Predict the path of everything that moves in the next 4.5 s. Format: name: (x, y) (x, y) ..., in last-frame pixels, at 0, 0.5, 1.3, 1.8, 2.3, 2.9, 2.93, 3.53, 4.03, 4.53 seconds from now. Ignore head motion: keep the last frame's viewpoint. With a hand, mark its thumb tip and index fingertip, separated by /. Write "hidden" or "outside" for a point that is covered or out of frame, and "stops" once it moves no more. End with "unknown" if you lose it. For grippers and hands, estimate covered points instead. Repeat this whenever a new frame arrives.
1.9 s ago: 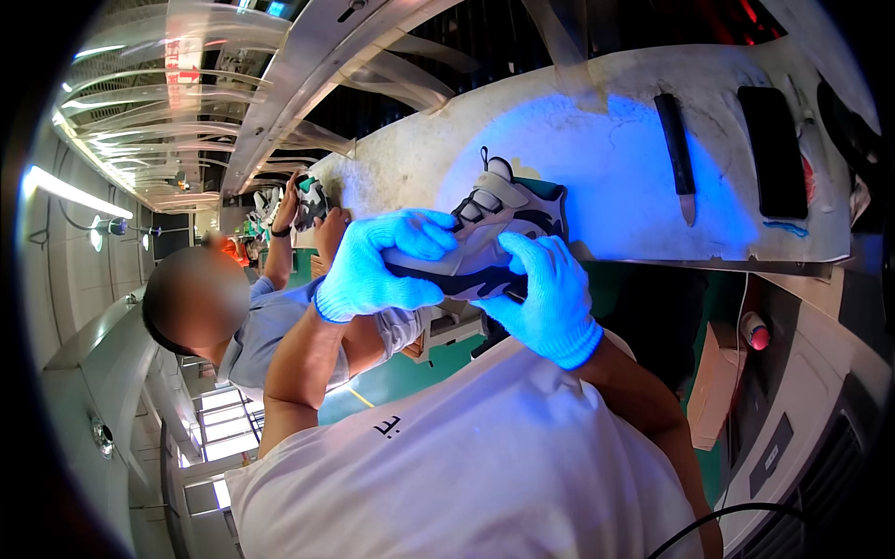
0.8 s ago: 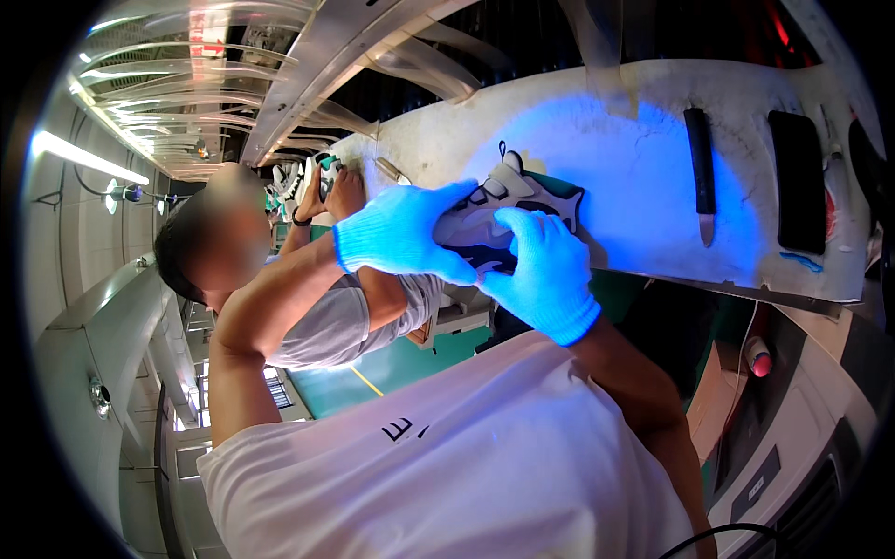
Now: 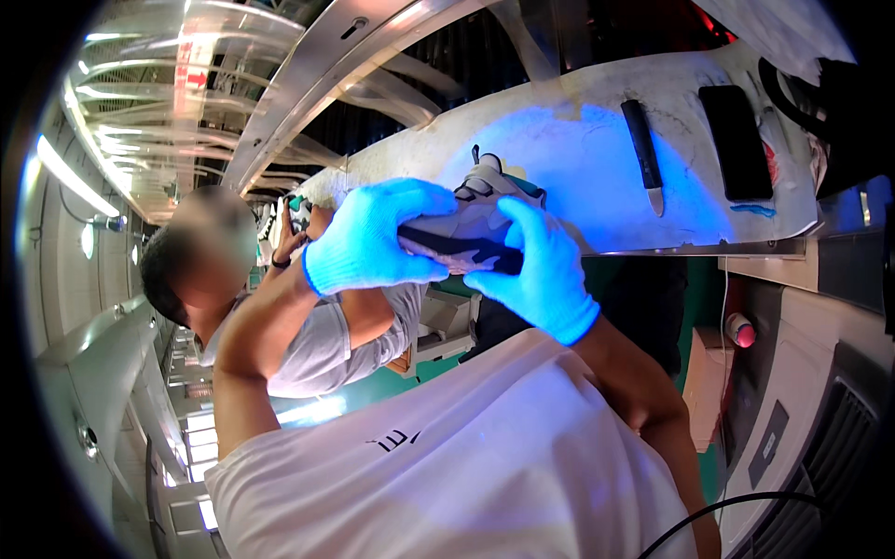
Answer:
white and black sneaker on a green last: (475, 228) (471, 231) (475, 223) (471, 259) (607, 221) (557, 291) (556, 290) (562, 289) (467, 291) (457, 282)
left hand: (438, 280)/(448, 209) (426, 281)/(443, 223) (480, 255)/(447, 210) (419, 283)/(456, 224) (556, 334)/(547, 280) (519, 375)/(518, 321) (521, 378)/(516, 319) (544, 348)/(536, 311) (472, 340)/(465, 330) (447, 375)/(438, 358)
right hand: (477, 276)/(503, 206) (484, 279)/(500, 211) (467, 272)/(478, 204) (502, 307)/(526, 208) (603, 266)/(606, 232) (550, 337)/(570, 293) (550, 339)/(571, 295) (548, 347)/(597, 267) (442, 376)/(436, 302) (421, 374)/(430, 294)

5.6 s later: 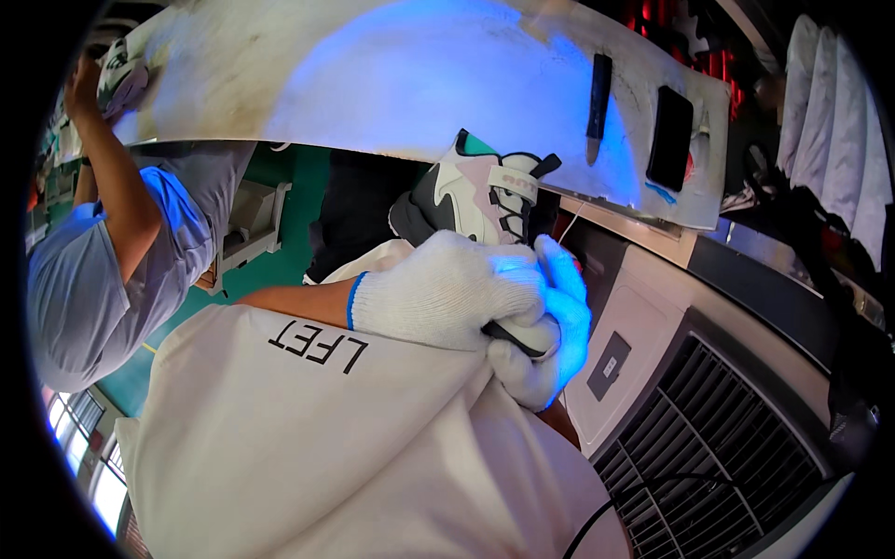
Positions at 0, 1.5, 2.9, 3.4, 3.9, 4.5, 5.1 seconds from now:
white and black sneaker on a green last: (482, 224) (441, 177) (471, 125) (488, 115) (478, 135) (487, 132) (465, 140)
left hand: (503, 334)/(517, 321) (461, 338)/(476, 282) (546, 211)/(563, 176) (503, 208)/(548, 175) (434, 181)/(440, 137) (466, 181)/(475, 131) (478, 121)/(510, 86)
right hand: (490, 341)/(537, 280) (439, 334)/(471, 214) (524, 240)/(554, 192) (502, 200)/(536, 143) (500, 194)/(533, 142) (488, 195)/(531, 137) (535, 145)/(553, 125)

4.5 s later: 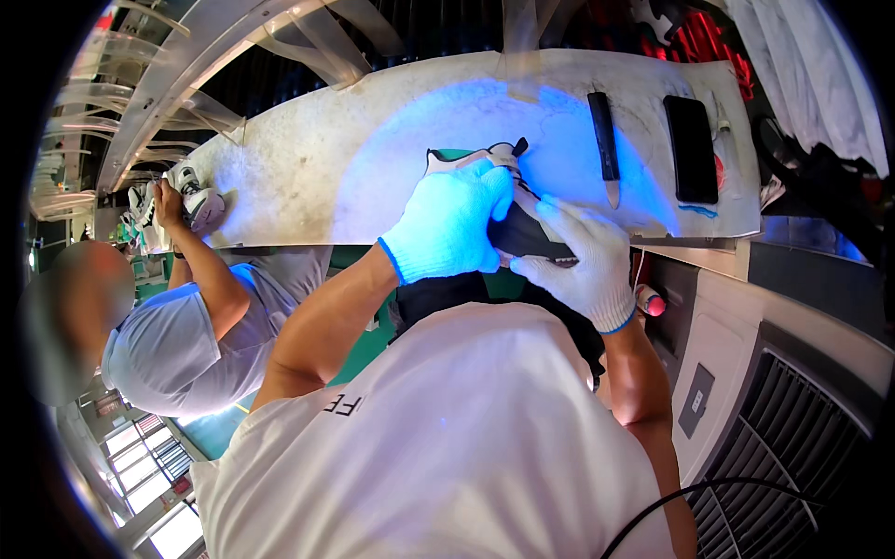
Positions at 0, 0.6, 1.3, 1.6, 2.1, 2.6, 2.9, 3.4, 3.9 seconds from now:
white and black sneaker on a green last: (503, 207) (485, 220) (519, 158) (511, 171) (520, 169) (475, 105) (464, 304) (465, 299) (462, 293)
left hand: (498, 254)/(492, 210) (480, 205)/(502, 165) (458, 225)/(452, 137) (491, 229)/(471, 145) (494, 223)/(503, 129) (531, 187)/(450, 113) (482, 348)/(460, 270) (464, 341)/(446, 314) (458, 347)/(431, 315)
right hand: (518, 262)/(541, 201) (549, 207)/(563, 182) (566, 110)/(529, 112) (538, 183)/(553, 65) (512, 161)/(521, 90) (461, 112)/(511, 75) (462, 370)/(470, 334) (471, 355)/(478, 310) (457, 352)/(469, 317)

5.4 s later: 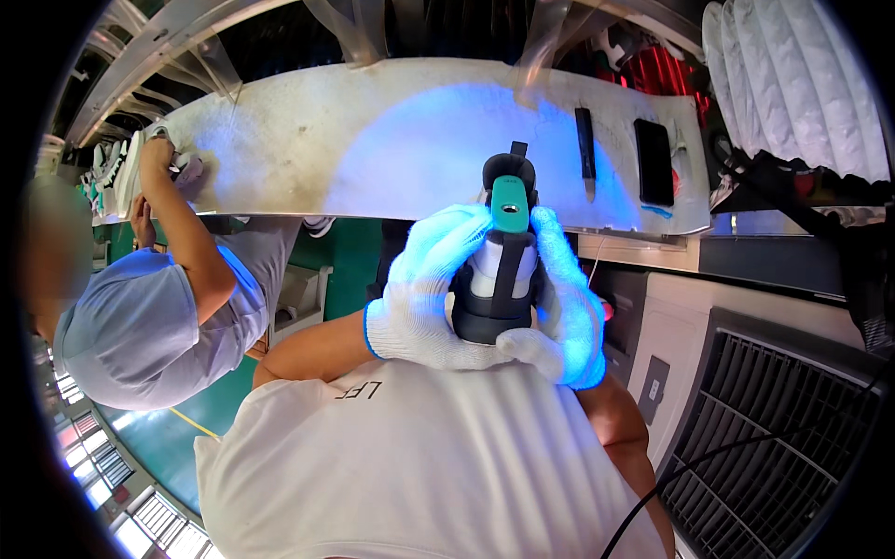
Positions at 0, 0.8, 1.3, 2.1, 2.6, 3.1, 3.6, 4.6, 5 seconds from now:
white and black sneaker on a green last: (501, 252) (487, 265) (466, 235) (416, 213) (408, 210) (393, 214) (436, 188) (440, 193) (459, 174)
black-handled knife: (586, 151) (586, 151) (586, 151) (507, 164) (481, 173) (450, 164) (514, 141) (437, 122) (595, 177)
left hand: (511, 335)/(494, 226) (499, 343)/(479, 250) (488, 317)/(433, 202) (416, 294)/(389, 170) (429, 278)/(401, 165) (421, 273)/(393, 178) (431, 236)/(399, 167) (448, 229)/(431, 196) (439, 221)/(441, 166)
right hand: (498, 336)/(534, 219) (480, 357)/(517, 232) (468, 290)/(516, 191) (518, 113)/(507, 129) (531, 110)/(499, 148) (463, 90)/(455, 136) (531, 67)/(513, 94) (389, 107)/(403, 110) (615, 123)/(603, 146)

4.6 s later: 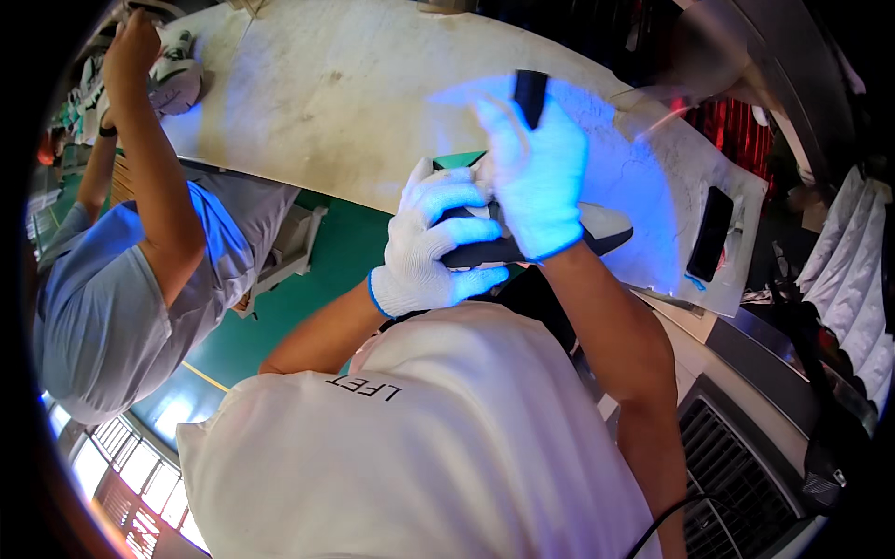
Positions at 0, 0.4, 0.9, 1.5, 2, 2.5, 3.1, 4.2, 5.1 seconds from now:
white and black sneaker on a green last: (503, 221) (534, 209) (587, 214) (561, 204) (563, 206) (572, 205) (566, 203) (579, 205) (550, 232)
black-handled knife: (524, 133) (661, 240) (652, 213) (639, 193) (631, 184) (646, 207) (650, 220) (649, 209) (591, 282)
left hand: (499, 262)/(496, 228) (492, 252)/(521, 199) (510, 248)/(554, 186) (521, 240)/(564, 158) (551, 256)/(588, 172) (555, 258)/(586, 198) (546, 258)/(565, 193) (573, 269)/(615, 201) (552, 281)/(581, 159)
right hand: (473, 98)/(488, 105) (703, 198)/(681, 214) (650, 189)/(628, 165) (615, 181)/(625, 159) (678, 130)/(627, 153) (687, 171)/(659, 184) (690, 195)/(665, 205) (678, 159)/(653, 185) (637, 238)/(615, 243)

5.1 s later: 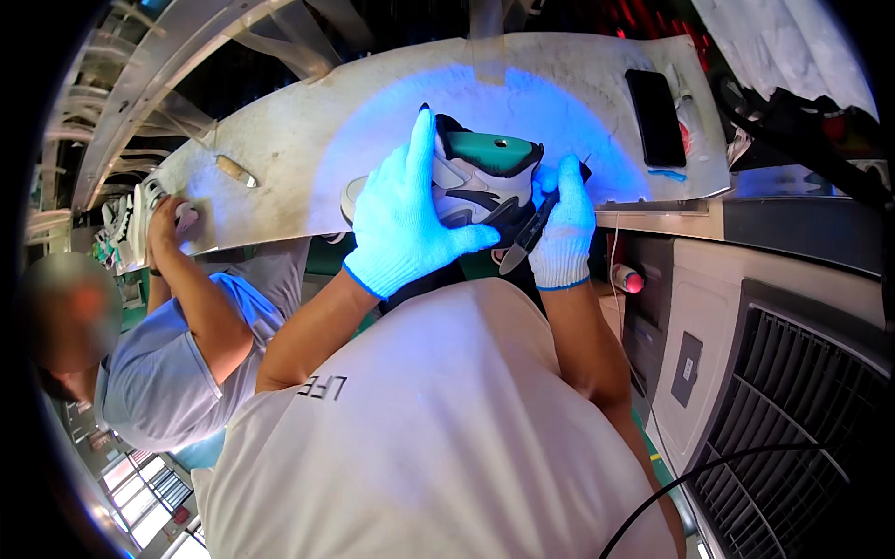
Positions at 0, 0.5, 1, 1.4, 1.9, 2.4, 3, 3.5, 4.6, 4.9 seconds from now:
white and black sneaker on a green last: (459, 189) (461, 191) (460, 191) (458, 181) (458, 172) (457, 172) (439, 172) (435, 185) (435, 212) (429, 223)
black-handled knife: (538, 221) (540, 217) (538, 216) (565, 215) (565, 178) (557, 156) (519, 180) (519, 191) (492, 169) (447, 174)
left hand: (482, 232)/(425, 113) (483, 225)/(430, 112) (485, 230)/(434, 113) (479, 223)/(435, 113) (479, 216)/(427, 99) (473, 215)/(424, 101) (451, 220)/(393, 122) (460, 231)/(418, 163) (459, 270)/(439, 228) (449, 280)/(433, 231)
right hand: (567, 158)/(548, 175) (566, 154)/(552, 178) (558, 154)/(548, 167) (616, 158)/(599, 188) (633, 120)/(599, 141) (579, 88)/(564, 125) (533, 118)/(514, 130) (514, 138)/(497, 154) (449, 159)/(446, 168) (414, 183)/(437, 189)

